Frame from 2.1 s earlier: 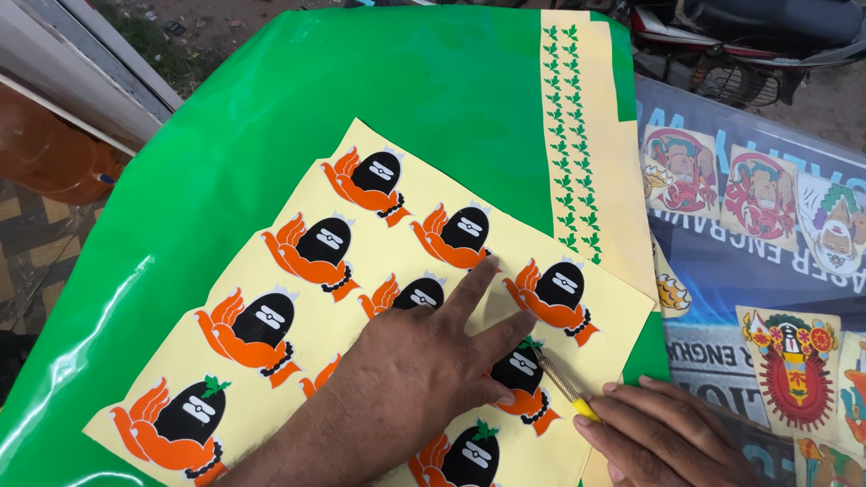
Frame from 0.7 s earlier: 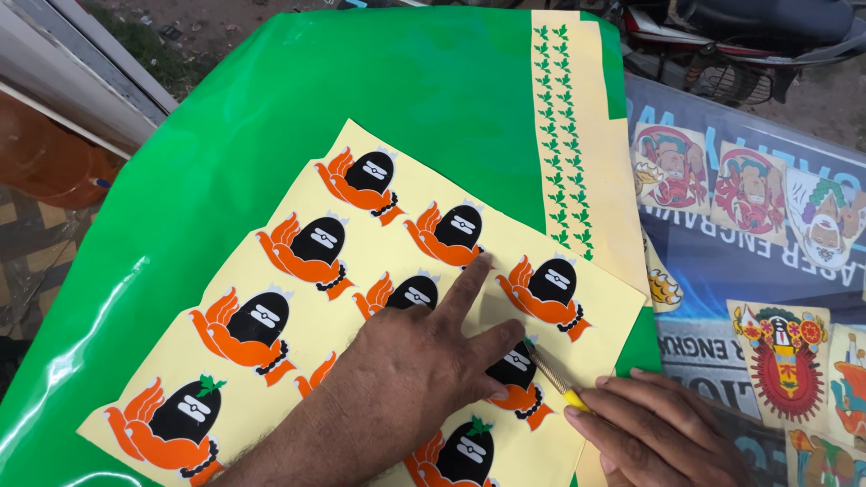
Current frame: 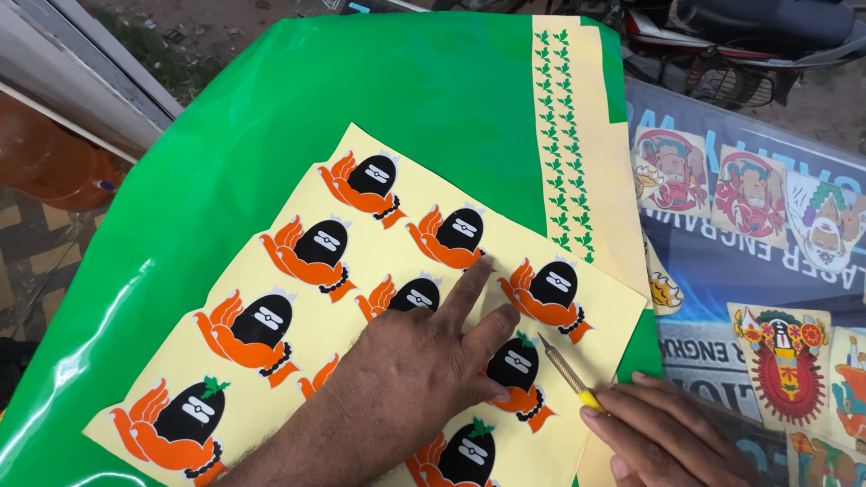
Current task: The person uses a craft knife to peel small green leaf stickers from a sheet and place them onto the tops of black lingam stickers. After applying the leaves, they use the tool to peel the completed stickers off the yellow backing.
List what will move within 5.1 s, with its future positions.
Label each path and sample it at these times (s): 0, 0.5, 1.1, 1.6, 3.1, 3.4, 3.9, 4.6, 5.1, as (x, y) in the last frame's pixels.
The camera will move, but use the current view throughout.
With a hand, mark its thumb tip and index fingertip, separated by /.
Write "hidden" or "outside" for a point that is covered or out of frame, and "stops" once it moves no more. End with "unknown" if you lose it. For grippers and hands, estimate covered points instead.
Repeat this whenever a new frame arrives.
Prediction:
yellow craft knife: (586, 395) (574, 410) (560, 398) (557, 399) stops
left hand: (499, 402)/(502, 316) (494, 399)/(480, 335) (520, 430)/(501, 341) (520, 431)/(502, 331) (526, 423)/(497, 316) (512, 366)/(510, 324) (500, 339)/(517, 314) stops
right hand: (611, 448)/(594, 408) (593, 462)/(581, 418) (585, 450)/(570, 407) (583, 453)/(568, 408) (575, 446)/(566, 408) (576, 450)/(566, 411) (573, 452)/(561, 407) (577, 458)/(564, 408) (572, 467)/(563, 412)

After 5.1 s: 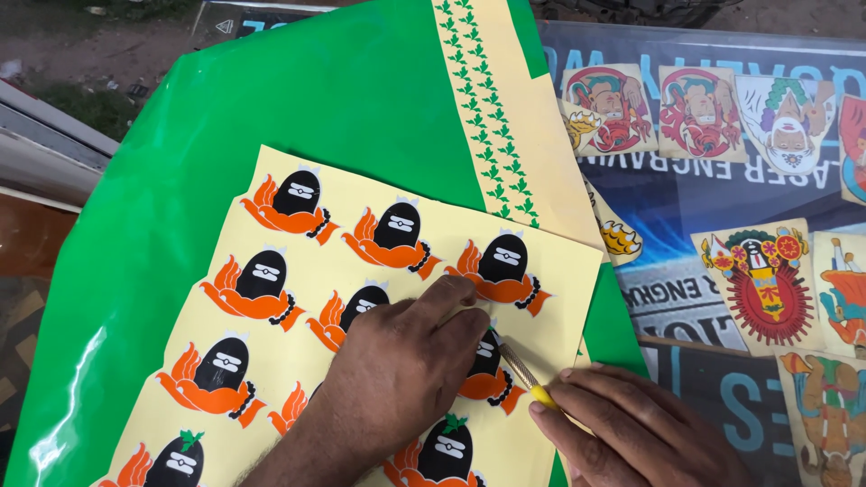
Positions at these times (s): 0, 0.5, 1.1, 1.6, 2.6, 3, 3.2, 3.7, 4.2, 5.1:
yellow craft knife: (539, 392) (541, 390) (540, 388) (543, 385) (546, 386) (548, 385) (552, 385) (552, 384) (553, 382) (604, 334)
small green leaf sticker: (484, 329) (484, 329) (484, 329) (484, 329) (484, 329) (484, 329) (484, 329) (494, 328) (494, 325) (510, 313)
left hand: (466, 344)/(474, 318) (466, 360)/(486, 321) (465, 362)/(483, 327) (464, 362)/(482, 328) (459, 361)/(479, 316) (464, 363)/(475, 316) (462, 365)/(469, 329) (468, 369)/(472, 342) stops
right hand: (569, 453)/(544, 401) (572, 446)/(546, 402) (573, 447)/(545, 400) (576, 437)/(549, 397) (582, 435)/(551, 397) (587, 433)/(553, 397) (588, 435)/(554, 398) (587, 431)/(556, 397) (592, 432)/(559, 394) (646, 370)/(631, 327)

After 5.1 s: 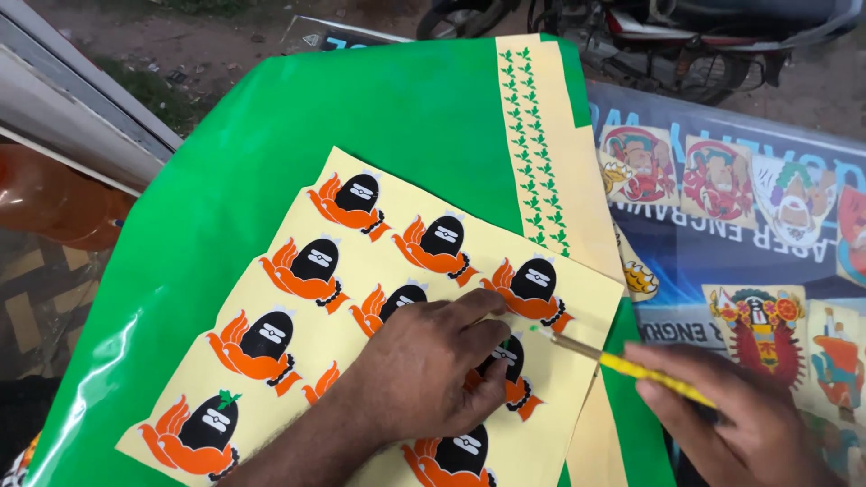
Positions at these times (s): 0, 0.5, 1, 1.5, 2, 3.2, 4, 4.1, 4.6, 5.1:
yellow craft knife: (616, 363) (607, 348) (622, 325) (616, 327) (624, 354) (590, 357) (581, 350) stops
small green leaf sticker: (533, 327) (527, 332) (549, 306) (544, 313) (545, 344) (516, 338) (504, 331) stops
left hand: (492, 369)/(494, 343) (495, 391)/(491, 334) outside/(543, 435) unknown
right hand: (653, 402)/(643, 360) (635, 359)/(611, 335) (649, 345)/(627, 319) (653, 345)/(636, 323) (649, 364)/(632, 341) (611, 374)/(597, 347) (601, 368)/(586, 341) stops

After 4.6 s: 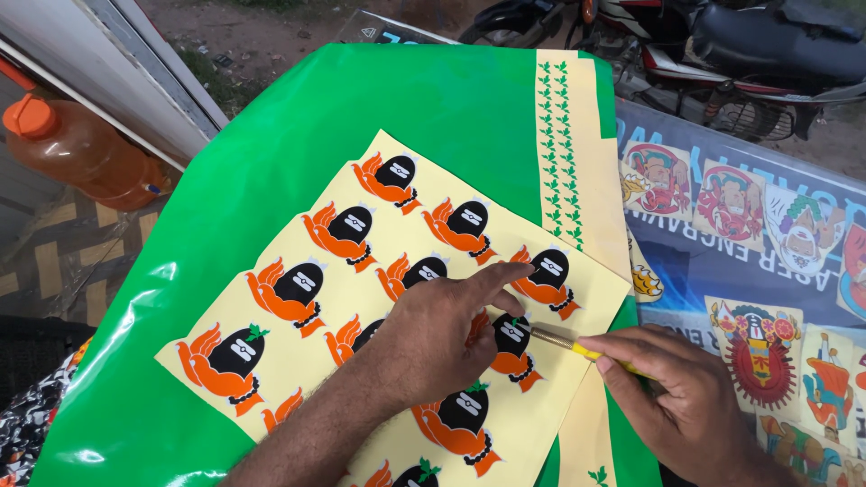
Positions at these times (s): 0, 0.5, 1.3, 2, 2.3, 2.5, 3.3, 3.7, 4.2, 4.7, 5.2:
yellow craft knife: (586, 350) (588, 348) (598, 351) (592, 352) (586, 352) (581, 354) (603, 330) (611, 320) (610, 317) (598, 335) (584, 351)
left hand: (477, 336)/(520, 266) (477, 337)/(521, 267) (474, 342)/(524, 268) (490, 351)/(523, 269) (492, 359)/(525, 273) (491, 359)/(525, 274) (485, 361)/(533, 311) (481, 366)/(529, 321) (496, 353)/(522, 307) (502, 351)/(499, 291) (505, 365)/(519, 288)
right hand: (606, 368)/(591, 341) (606, 365)/(592, 339) (619, 366)/(601, 341) (611, 369)/(598, 342) (603, 368)/(593, 341) (601, 373)/(588, 348) (615, 351)/(605, 318) (621, 343)/(610, 304) (621, 338)/(611, 302) (606, 354)/(601, 326) (596, 363)/(590, 341)

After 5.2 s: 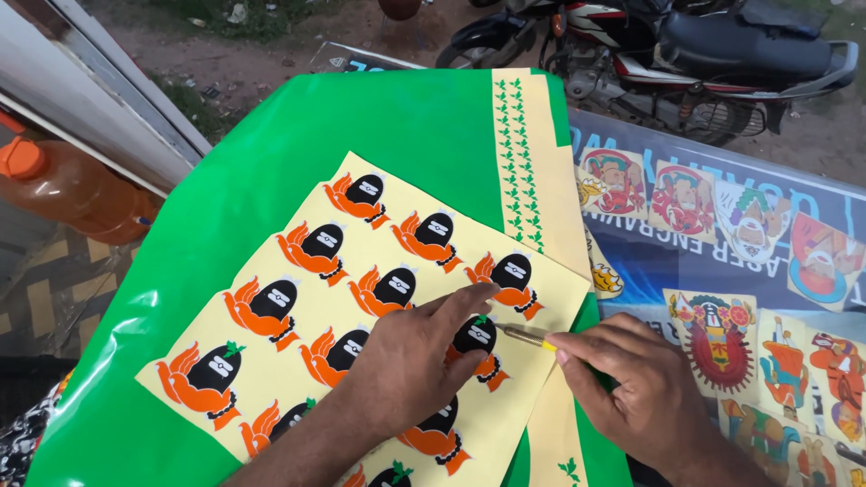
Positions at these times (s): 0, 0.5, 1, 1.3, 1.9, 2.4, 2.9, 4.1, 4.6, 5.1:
yellow craft knife: (551, 346) (549, 346) (546, 346) (546, 346) (573, 336) (587, 311) (575, 334) (569, 328) (573, 365) (554, 357)
yellow sheet of lingam stickers: (368, 330) (368, 330) (368, 330) (368, 330) (368, 330) (368, 330) (368, 330) (368, 330) (393, 338) (395, 357)
small green leaf sticker: (483, 319) (483, 319) (481, 322) (480, 323) hidden hidden (498, 287) (512, 283) (524, 303) (504, 293)
left hand: (475, 364)/(484, 289) (482, 366)/(488, 287) (482, 366)/(491, 286) (481, 366)/(491, 284) (480, 363)/(499, 306) (487, 342)/(484, 298) (489, 291)/(506, 301) (478, 332)/(475, 283) (504, 370)/(466, 289) (512, 375)/(464, 300)
right hand: (562, 357)/(555, 336) (561, 356)/(553, 335) (558, 355)/(549, 335) (559, 355)/(547, 335) (585, 342)/(573, 324) (595, 328)/(588, 304) (584, 353)/(578, 322) (586, 349)/(575, 324) (584, 378)/(576, 355) (566, 371)/(566, 345)

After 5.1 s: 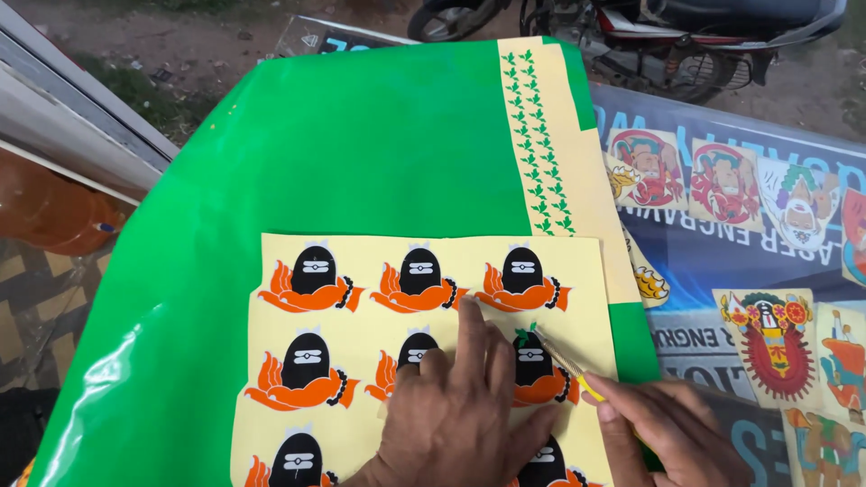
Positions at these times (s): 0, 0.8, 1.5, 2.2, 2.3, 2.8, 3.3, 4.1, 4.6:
yellow craft knife: (590, 387) (592, 399) (589, 402) (600, 398) (601, 403) (600, 403) (596, 404) (590, 408) (588, 404)
left hand: (549, 416)/(485, 335) (548, 419)/(485, 334) (547, 418)/(505, 350) (501, 372)/(508, 327) (465, 335)/(480, 298) (497, 371)/(489, 329) (499, 400)/(492, 350) (493, 413)/(510, 347) (516, 431)/(510, 347)
right hand: (605, 402)/(602, 372) (608, 414)/(604, 383) (603, 419)/(599, 389) (617, 416)/(609, 380) (619, 417)/(608, 383) (614, 416)/(607, 383) (614, 419)/(608, 387) (611, 418)/(599, 384) (607, 418)/(597, 383)

